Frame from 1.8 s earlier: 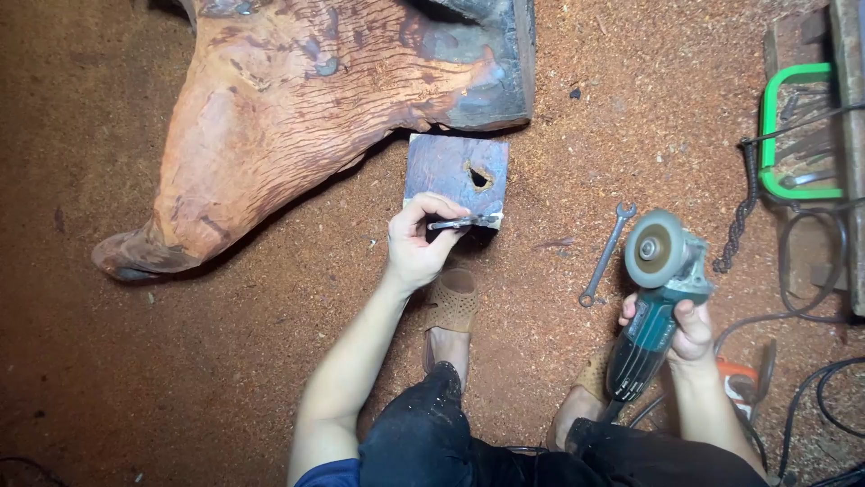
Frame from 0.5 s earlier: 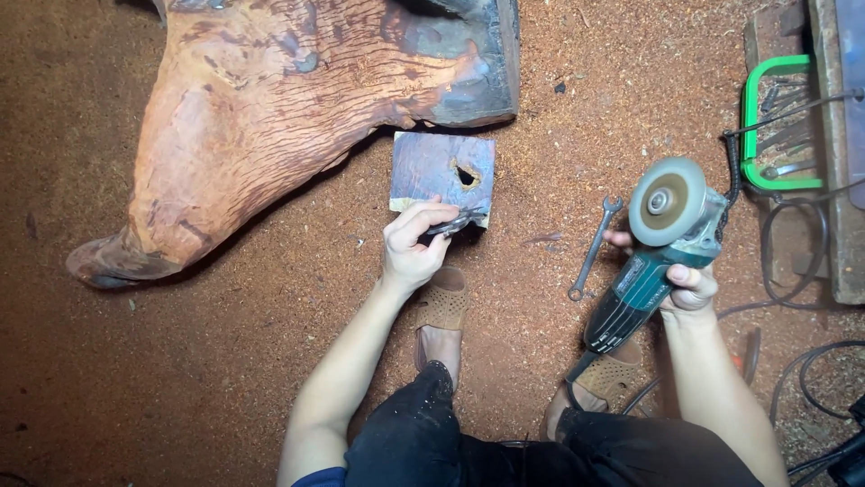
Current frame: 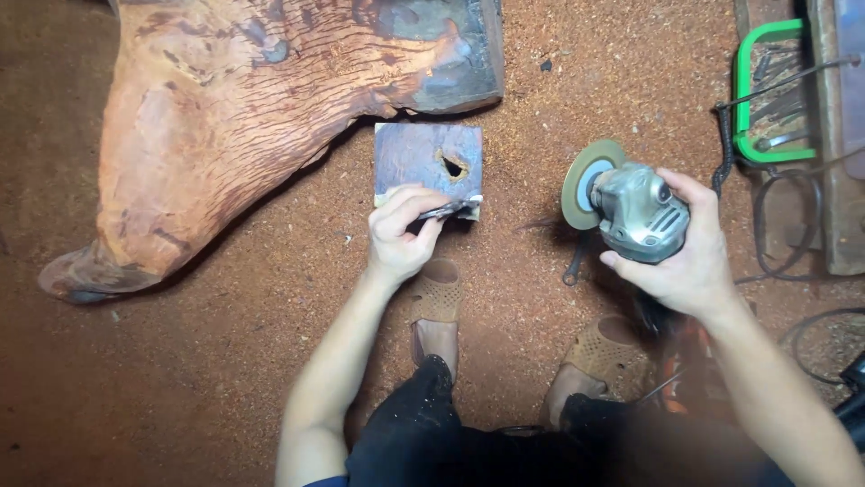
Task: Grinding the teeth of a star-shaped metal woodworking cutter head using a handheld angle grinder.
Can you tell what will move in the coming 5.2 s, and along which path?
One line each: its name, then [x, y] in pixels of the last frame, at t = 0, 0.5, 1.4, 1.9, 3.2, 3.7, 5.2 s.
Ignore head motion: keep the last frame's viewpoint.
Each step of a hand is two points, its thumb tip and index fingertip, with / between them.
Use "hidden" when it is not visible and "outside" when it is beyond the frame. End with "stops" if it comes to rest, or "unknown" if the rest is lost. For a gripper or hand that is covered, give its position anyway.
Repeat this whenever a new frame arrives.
teal angle grinder: [641, 223] [628, 266] [583, 243] [561, 243] [559, 230] [544, 232] [553, 219]
star-shaped metal cutter head: [447, 208] [472, 172] [444, 241] [445, 235] [457, 232] stops
left hand: [437, 210]/[447, 206] [469, 178]/[476, 152] [442, 240]/[438, 238] [440, 228]/[438, 231] [450, 237]/[451, 232] [445, 237]/[454, 228] [441, 230]/[449, 228]
right hand: [610, 258]/[668, 176] [631, 268]/[646, 195] [580, 287]/[599, 201] [569, 290]/[573, 204] [574, 282]/[575, 191] [558, 283]/[555, 196] [562, 263]/[570, 190]

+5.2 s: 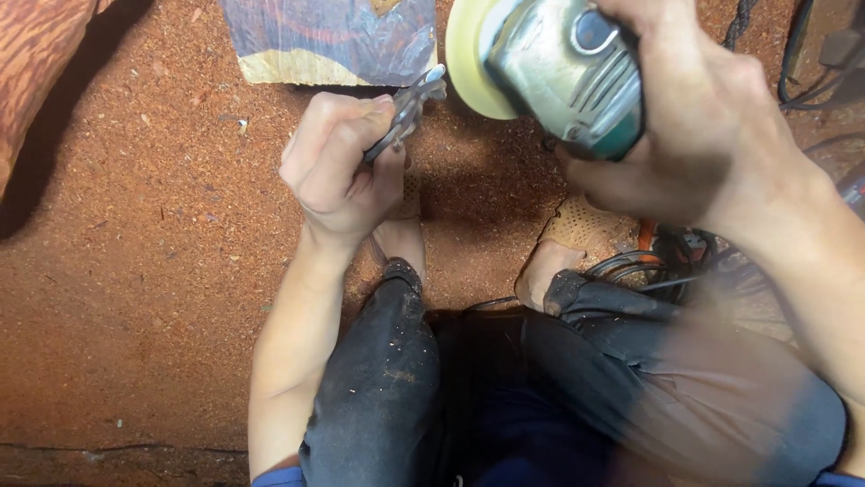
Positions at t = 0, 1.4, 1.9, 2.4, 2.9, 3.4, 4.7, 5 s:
teal angle grinder: [570, 78] [539, 83] [542, 79] [637, 62] [685, 147] [656, 169] [600, 185] [583, 187]
star-shaped metal cutter head: [404, 116] [401, 119] [401, 117] [389, 106] [409, 10] [419, 17] [443, 41] [442, 40]
left hand: [374, 121]/[388, 118] [377, 122]/[388, 115] [380, 118]/[388, 115] [379, 100]/[382, 99] [401, 17]/outside [414, 66]/outside [435, 94]/[436, 64] [437, 95]/[436, 63]
right hand: [583, 161]/[603, 14] [563, 160]/[556, 24] [565, 153]/[578, 38] [614, 128]/outside [673, 176]/[703, 58] [660, 190]/[648, 74] [589, 211]/[554, 99] [576, 212]/[541, 97]

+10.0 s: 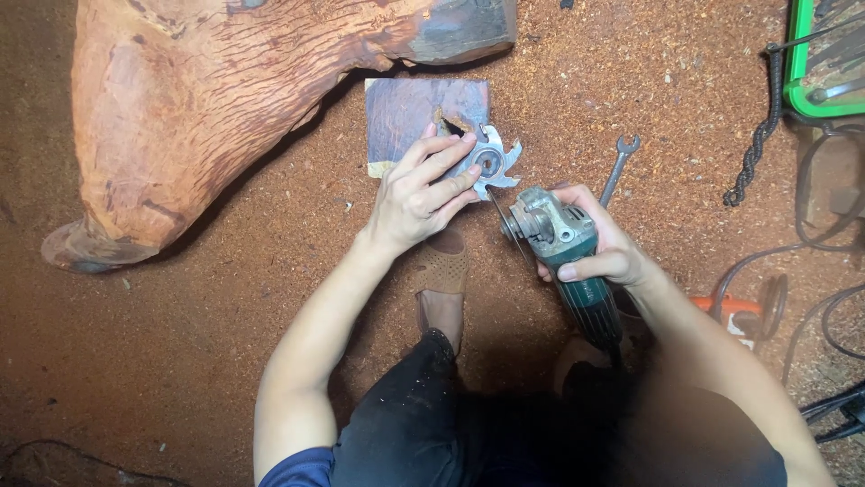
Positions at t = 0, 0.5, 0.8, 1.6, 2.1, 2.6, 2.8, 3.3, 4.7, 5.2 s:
teal angle grinder: [569, 258] [625, 275] [659, 273] [670, 278] [673, 274] [663, 266] [656, 263] [617, 266] [580, 262] [568, 260]
star-shaped metal cutter head: [487, 162] [487, 162] [472, 171] [469, 208] [473, 141] [474, 144] [478, 152] [481, 158] stops
left hand: [479, 189]/[480, 173] [481, 190]/[481, 171] [453, 195]/[456, 180] [449, 235]/[455, 214] [482, 175]/[476, 153] [457, 193]/[463, 148] [475, 197]/[466, 161] [474, 186]/[470, 164] stops
right hand: [558, 278]/[546, 204] [623, 297]/[612, 220] [661, 295]/[652, 218] [678, 296]/[663, 214] [693, 285]/[671, 208] [685, 281]/[652, 210] [673, 276]/[657, 206] [629, 277]/[616, 192] [571, 273]/[552, 188] [560, 268]/[546, 188]

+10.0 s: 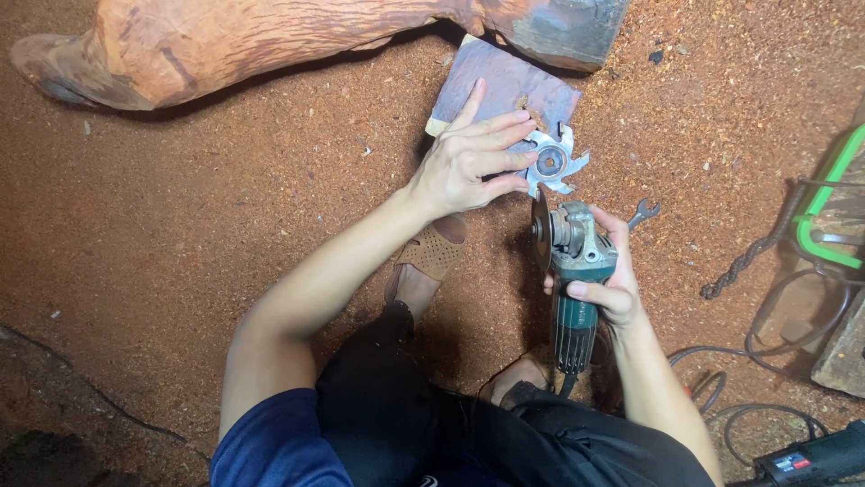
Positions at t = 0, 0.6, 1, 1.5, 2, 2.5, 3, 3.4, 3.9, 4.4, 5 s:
teal angle grinder: [577, 277] [576, 280] [576, 281] [575, 281] [575, 278] [575, 276] [575, 278] [577, 280] [575, 276] [620, 305] [620, 298]
left hand: [533, 184]/[535, 159] [533, 184]/[535, 158] [533, 183]/[536, 158] [533, 183]/[535, 158] [533, 184]/[535, 158] [532, 183]/[535, 158] [532, 183]/[536, 158] [533, 183]/[535, 158] [532, 184]/[535, 157] [533, 174]/[543, 156] [532, 163]/[547, 156]
right hand: [570, 293]/[591, 214] [569, 296]/[590, 216] [570, 298]/[591, 219] [569, 298]/[591, 219] [568, 297]/[590, 218] [569, 295]/[592, 215] [568, 295]/[590, 218] [568, 297]/[591, 218] [569, 294]/[590, 215] [606, 326]/[630, 250] [608, 313]/[624, 240]

